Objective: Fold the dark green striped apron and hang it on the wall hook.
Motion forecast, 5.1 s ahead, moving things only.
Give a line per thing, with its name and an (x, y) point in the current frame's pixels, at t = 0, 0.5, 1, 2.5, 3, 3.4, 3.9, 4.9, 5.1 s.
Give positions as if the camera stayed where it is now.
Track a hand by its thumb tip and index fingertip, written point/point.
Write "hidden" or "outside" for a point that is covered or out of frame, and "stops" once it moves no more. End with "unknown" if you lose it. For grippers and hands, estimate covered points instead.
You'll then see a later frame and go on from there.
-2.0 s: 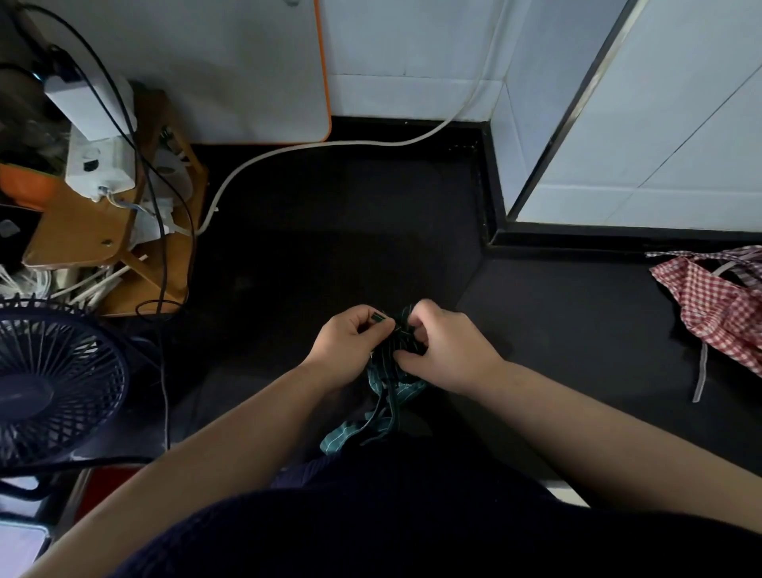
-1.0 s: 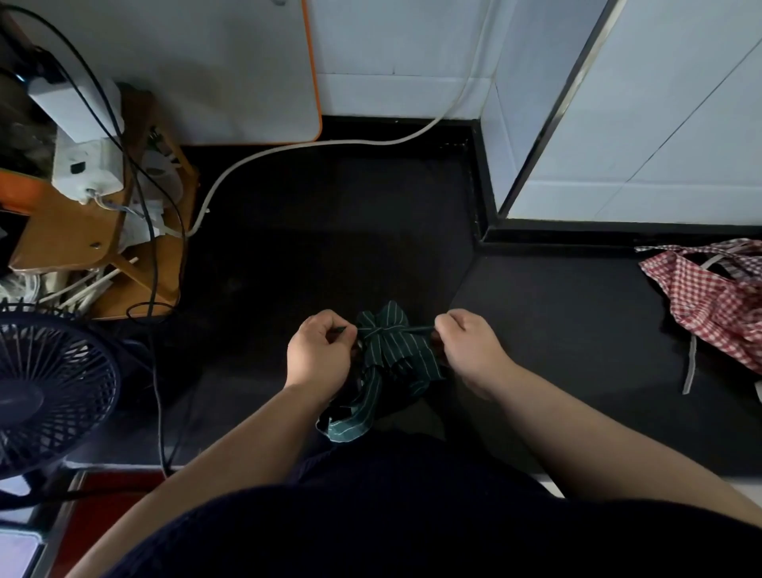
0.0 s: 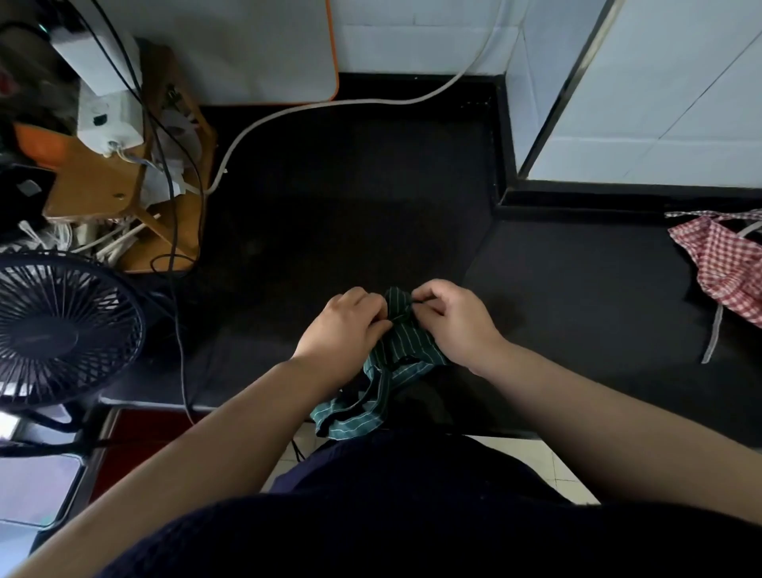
dark green striped apron: (395, 355) (383, 357) (384, 366) (392, 370) (400, 359) (400, 356) (425, 330) (573, 404) (569, 438)
left hand: (390, 315)/(383, 315) (368, 320)/(366, 320) (376, 324)/(373, 326) (376, 329)/(377, 326) (380, 317)/(378, 317) (371, 323)/(373, 329) (407, 324)/(403, 319) (464, 346)/(470, 349) (572, 274)/(581, 285)
right hand: (412, 304)/(410, 303) (392, 321)/(388, 310) (404, 331)/(380, 300) (394, 336)/(394, 335) (424, 320)/(412, 313) (434, 312)/(427, 313) (432, 370)/(444, 309) (703, 256)/(728, 268) (758, 282)/(728, 244)

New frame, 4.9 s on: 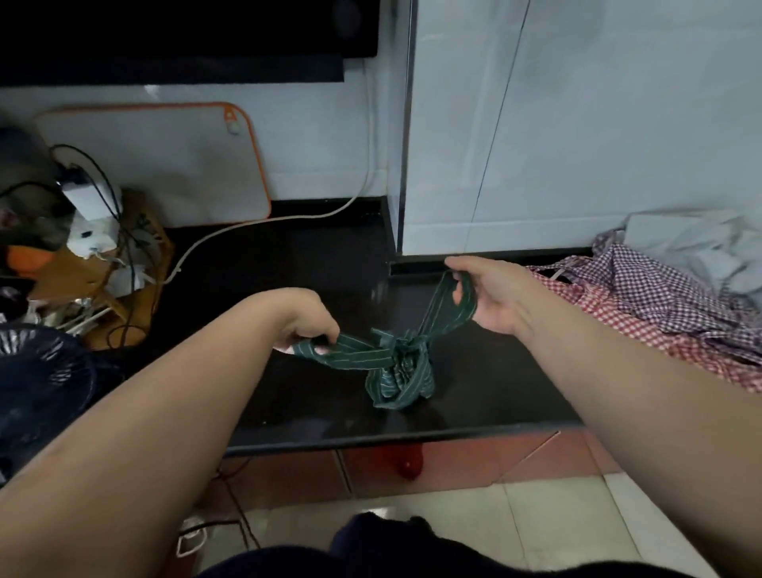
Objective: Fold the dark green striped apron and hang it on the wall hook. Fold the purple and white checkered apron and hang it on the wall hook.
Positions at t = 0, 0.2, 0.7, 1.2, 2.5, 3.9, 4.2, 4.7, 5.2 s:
dark green striped apron: (400, 367) (393, 383) (461, 362) (691, 278) outside hidden hidden hidden hidden
purple and white checkered apron: (661, 292) (661, 292) (661, 292) (661, 292) hidden (606, 332) (597, 314) (500, 271) (388, 292)
left hand: (332, 342)/(334, 343) (366, 277)/(371, 282) (492, 245)/(504, 198) outside outside (673, 346)/(668, 305) (641, 238)/(644, 239) (527, 164)/(537, 162) (279, 264)/(264, 261)
right hand: (441, 265)/(449, 268) (445, 266)/(447, 256) (485, 258)/(479, 199) outside outside (724, 344)/(727, 326) outside (603, 242)/(602, 233) (424, 226)/(416, 218)

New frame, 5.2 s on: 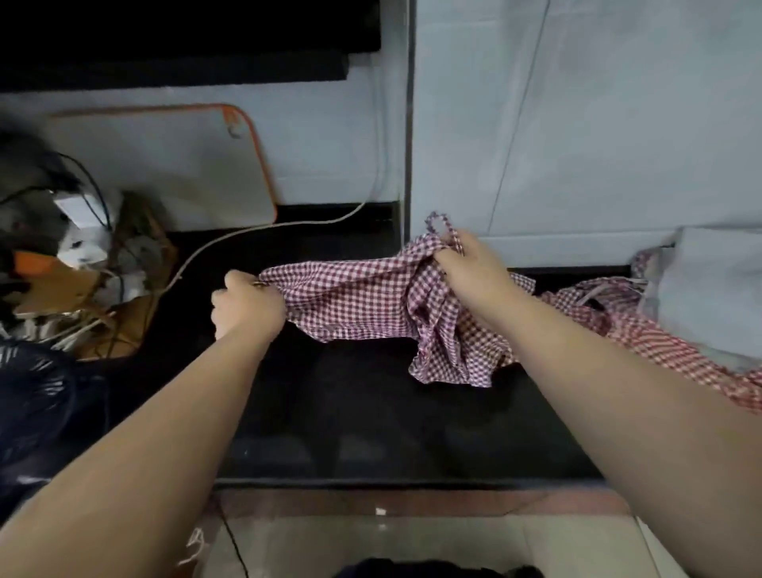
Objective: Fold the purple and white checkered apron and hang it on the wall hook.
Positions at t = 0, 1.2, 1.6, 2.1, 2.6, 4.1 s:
purple and white checkered apron: (399, 304) (330, 344) (314, 364) (302, 355) (344, 377) outside
left hand: (262, 285)/(248, 281) (272, 327)/(286, 316) (315, 321)/(298, 278) (288, 303)/(305, 302) (284, 283)/(300, 308) outside
right hand: (422, 250)/(414, 239) (407, 361)/(405, 357) (356, 317)/(367, 344) (362, 380)/(382, 303) (395, 287)/(390, 308) outside

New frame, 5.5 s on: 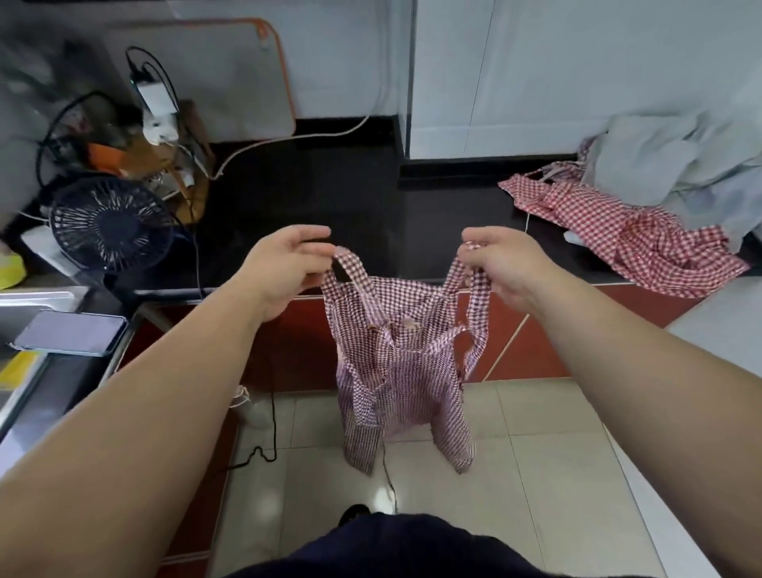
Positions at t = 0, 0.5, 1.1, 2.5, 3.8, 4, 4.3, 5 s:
purple and white checkered apron: (402, 364) (430, 371) (436, 382) (443, 373) (415, 347) (415, 353) (408, 357) (394, 352)
left hand: (332, 264)/(333, 229) (377, 347)/(338, 346) (400, 376)/(373, 327) (378, 248)/(377, 242) (429, 230)/(442, 190) (427, 237)/(440, 200) (421, 243)/(442, 204) (414, 240)/(402, 225)
right hand: (453, 256)/(455, 236) (440, 226)/(436, 211) (498, 248)/(493, 240) (517, 269)/(511, 268) (427, 243)/(417, 251) (426, 240)/(406, 252) (421, 236)/(408, 252) (434, 216)/(428, 234)

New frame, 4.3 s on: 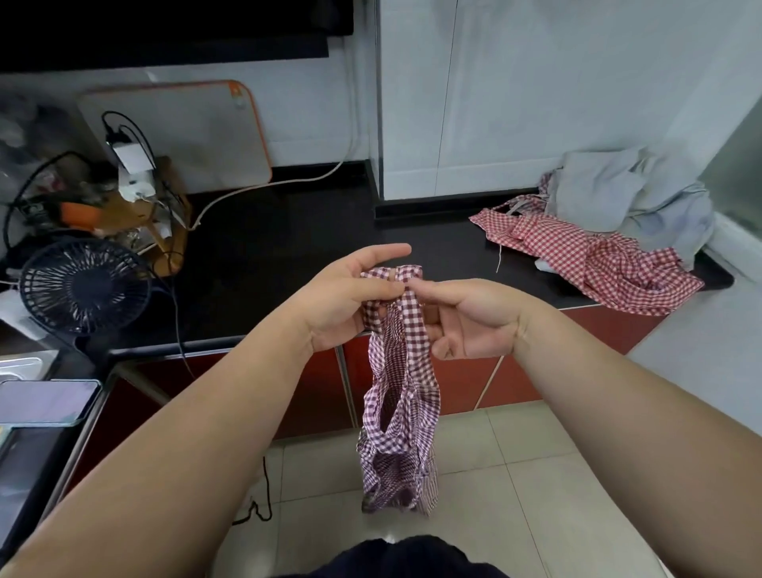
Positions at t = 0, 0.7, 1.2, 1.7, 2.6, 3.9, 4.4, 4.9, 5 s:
purple and white checkered apron: (399, 405) (384, 400) (398, 398) (417, 408) (436, 409) (307, 268) (307, 236) (317, 242) (318, 249)
left hand: (402, 291)/(419, 253) (395, 287)/(383, 273) (408, 286)/(410, 295) (425, 309)/(430, 315) (418, 286)/(416, 275) (208, 117)/(219, 122) (213, 88)/(223, 91) (265, 155)/(256, 154) (274, 182)/(273, 181)
right hand: (402, 285)/(391, 301) (412, 263)/(408, 281) (415, 265)/(429, 283) (424, 265)/(430, 284) (444, 271)/(450, 279) (359, 95)/(360, 96) (333, 74)/(331, 75) (324, 140)/(336, 131) (331, 166)/(335, 172)

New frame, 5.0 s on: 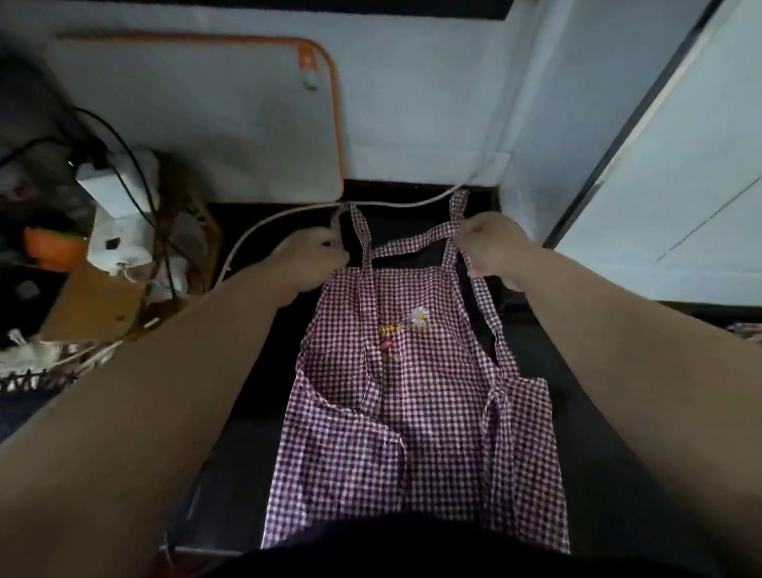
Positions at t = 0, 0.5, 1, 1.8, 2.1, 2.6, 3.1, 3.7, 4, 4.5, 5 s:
purple and white checkered apron: (411, 399) (417, 416) (411, 414) (396, 384) (391, 389) (389, 384) (376, 365) (362, 386) (358, 401) (359, 391) (366, 399)
left hand: (352, 260)/(349, 246) (360, 424)/(354, 402) (349, 371)/(344, 379) (357, 399)/(353, 368) (354, 406)/(355, 381) (346, 401)/(335, 357) (340, 334)/(321, 295) (324, 454)/(316, 407) (330, 472)/(332, 442) (376, 480)/(340, 462) (362, 527)/(365, 513)
right hand: (457, 241)/(457, 243) (466, 403)/(496, 383) (509, 408)/(517, 395) (438, 385)/(465, 382) (420, 345)/(420, 342) (423, 390)/(452, 347) (422, 337)/(437, 329) (388, 419)/(397, 444) (364, 515)/(363, 528) (436, 517)/(452, 492) (475, 489)/(472, 508)

